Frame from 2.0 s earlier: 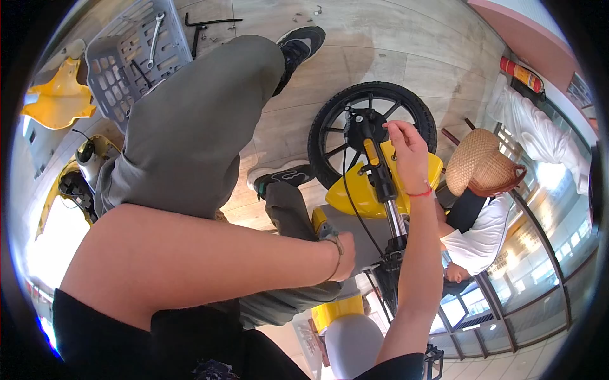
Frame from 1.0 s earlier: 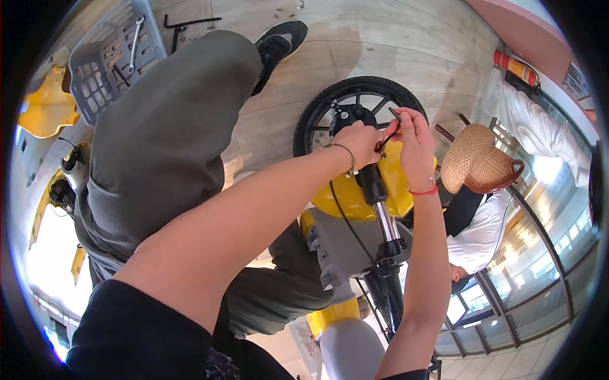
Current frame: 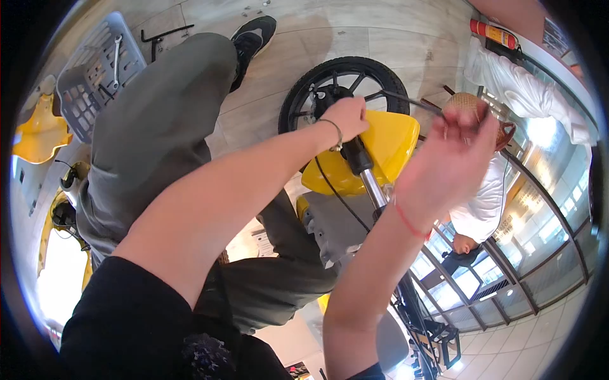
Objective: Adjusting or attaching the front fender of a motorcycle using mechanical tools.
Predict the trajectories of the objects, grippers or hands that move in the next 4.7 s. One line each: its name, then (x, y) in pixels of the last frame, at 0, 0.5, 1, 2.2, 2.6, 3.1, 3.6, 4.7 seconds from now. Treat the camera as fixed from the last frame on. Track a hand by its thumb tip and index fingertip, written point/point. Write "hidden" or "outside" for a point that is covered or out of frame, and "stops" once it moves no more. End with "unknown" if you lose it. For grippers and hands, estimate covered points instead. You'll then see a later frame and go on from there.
black L-shaped hex key: (419, 104) (287, 245) (304, 211) (318, 146) (318, 148) (321, 147) (326, 144) (325, 142)
left hand: (364, 122)/(358, 114) (311, 132)/(307, 137) (308, 201)/(289, 214) (308, 145)/(306, 147) (307, 146)/(307, 150) (314, 140)/(308, 144) (314, 148)/(319, 139) (321, 150)/(308, 137)
right hand: (488, 124)/(476, 106) (323, 249)/(319, 237) (315, 226)/(314, 214) (298, 157)/(298, 154) (298, 160)/(299, 155) (304, 156)/(303, 152) (322, 143)/(321, 141) (280, 196)/(286, 180)

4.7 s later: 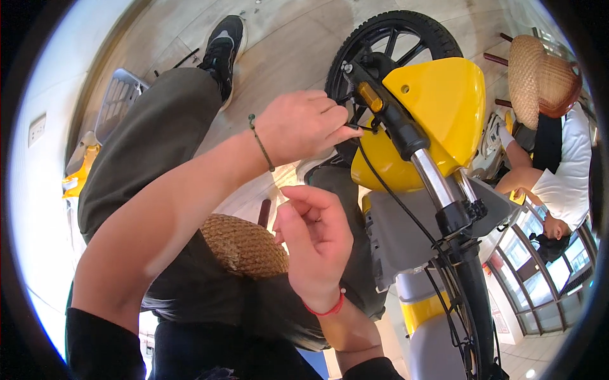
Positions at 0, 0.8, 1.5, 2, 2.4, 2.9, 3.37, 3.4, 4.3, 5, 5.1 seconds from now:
black L-shaped hex key: (354, 126) (361, 132) (342, 131) (347, 130) (348, 128) (343, 123) (347, 121) (345, 121) (342, 121) (344, 121) (340, 124)
left hand: (352, 137)/(329, 125) (348, 136)/(334, 127) (336, 141)/(323, 123) (336, 139)/(322, 126) (340, 137)/(322, 127) (334, 108)/(318, 122) (335, 106)/(319, 115) (334, 106)/(318, 114) (338, 96)/(322, 123) (330, 125)/(307, 139) (327, 122)/(311, 149)
right hand: (279, 213)/(286, 190) (360, 133)/(346, 121) (359, 126)/(349, 120) (361, 125)/(351, 119) (364, 125)/(355, 119) (361, 123)/(348, 117) (362, 123)/(350, 116) (361, 123)/(349, 116) (364, 124)/(352, 117) (363, 125)/(351, 121) (364, 126)/(351, 122)

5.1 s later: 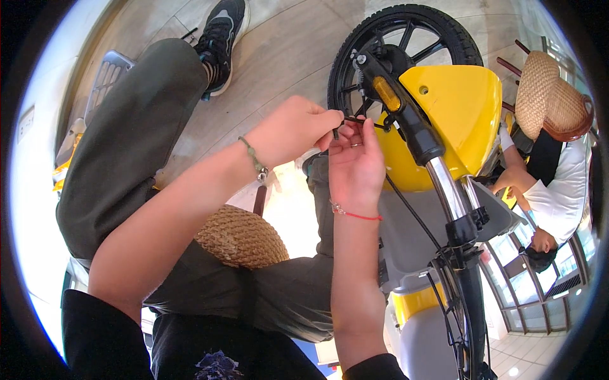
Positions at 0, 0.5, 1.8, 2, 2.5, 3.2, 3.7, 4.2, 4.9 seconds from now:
black L-shaped hex key: (350, 120) (365, 129) (365, 132) (366, 141) (360, 152) (348, 121) (352, 119) (353, 116) (343, 124)
left hand: (338, 118)/(319, 145) (354, 140)/(330, 124) (346, 156)/(339, 139) (352, 161)/(332, 150) (347, 159)/(347, 147) (332, 110)/(331, 101) (330, 119)/(336, 101) (343, 117)/(334, 125) (342, 110)/(328, 113)

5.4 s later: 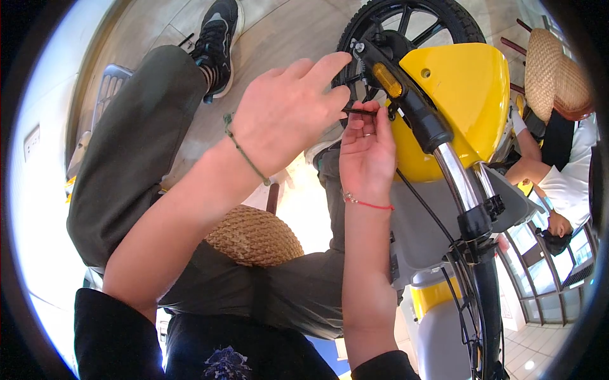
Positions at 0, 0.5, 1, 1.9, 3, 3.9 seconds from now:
left hand: (337, 117)/(338, 96) (347, 130)/(343, 108) (338, 102)/(322, 122) (333, 106)/(328, 95) (333, 117)/(337, 96) (336, 131)/(332, 114)

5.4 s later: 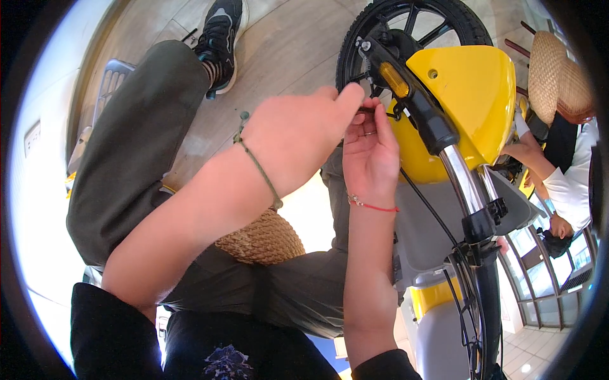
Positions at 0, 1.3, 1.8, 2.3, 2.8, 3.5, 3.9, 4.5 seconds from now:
black L-shaped hex key: (367, 111) (347, 111) (351, 130) (347, 140) hidden hidden (235, 234) (328, 239)
left hand: (340, 130)/(338, 103) (338, 98)/(318, 114) (368, 94)/(365, 95) (389, 115)/(383, 108) (394, 122)/(379, 110) (379, 117)/(381, 104) (353, 115)/(360, 107) (207, 158)/(231, 150)
right hand: (385, 109)/(375, 101) (376, 109)/(369, 103) (375, 118)/(366, 117) (368, 121)/(361, 129) (254, 202)/(259, 191) (228, 228)/(228, 216) (228, 208)/(233, 205) (333, 231)/(329, 218)

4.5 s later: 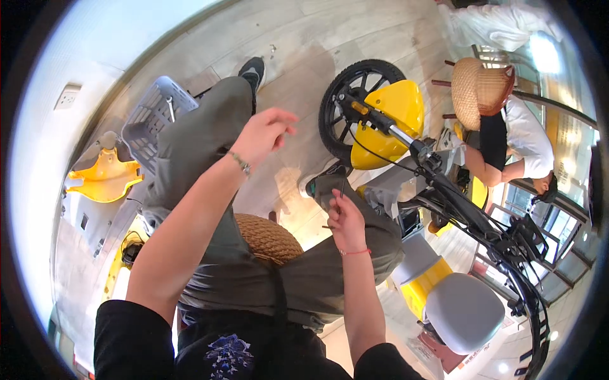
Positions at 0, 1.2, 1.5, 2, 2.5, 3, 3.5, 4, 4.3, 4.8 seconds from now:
black L-shaped hex key: (338, 207) hidden hidden hidden hidden (378, 221) (354, 33) (373, 97) stops
yellow and gray motorcycle: (425, 163) (436, 211) (436, 217) (431, 201) (414, 181) stops
left hand: (287, 122)/(297, 122) (265, 192)/(274, 189) (270, 192)/(278, 190) (290, 204)/(297, 204) (289, 204)/(294, 207) (300, 165)/(302, 169) (389, 116)/(399, 118) (426, 157)/(431, 161) stops

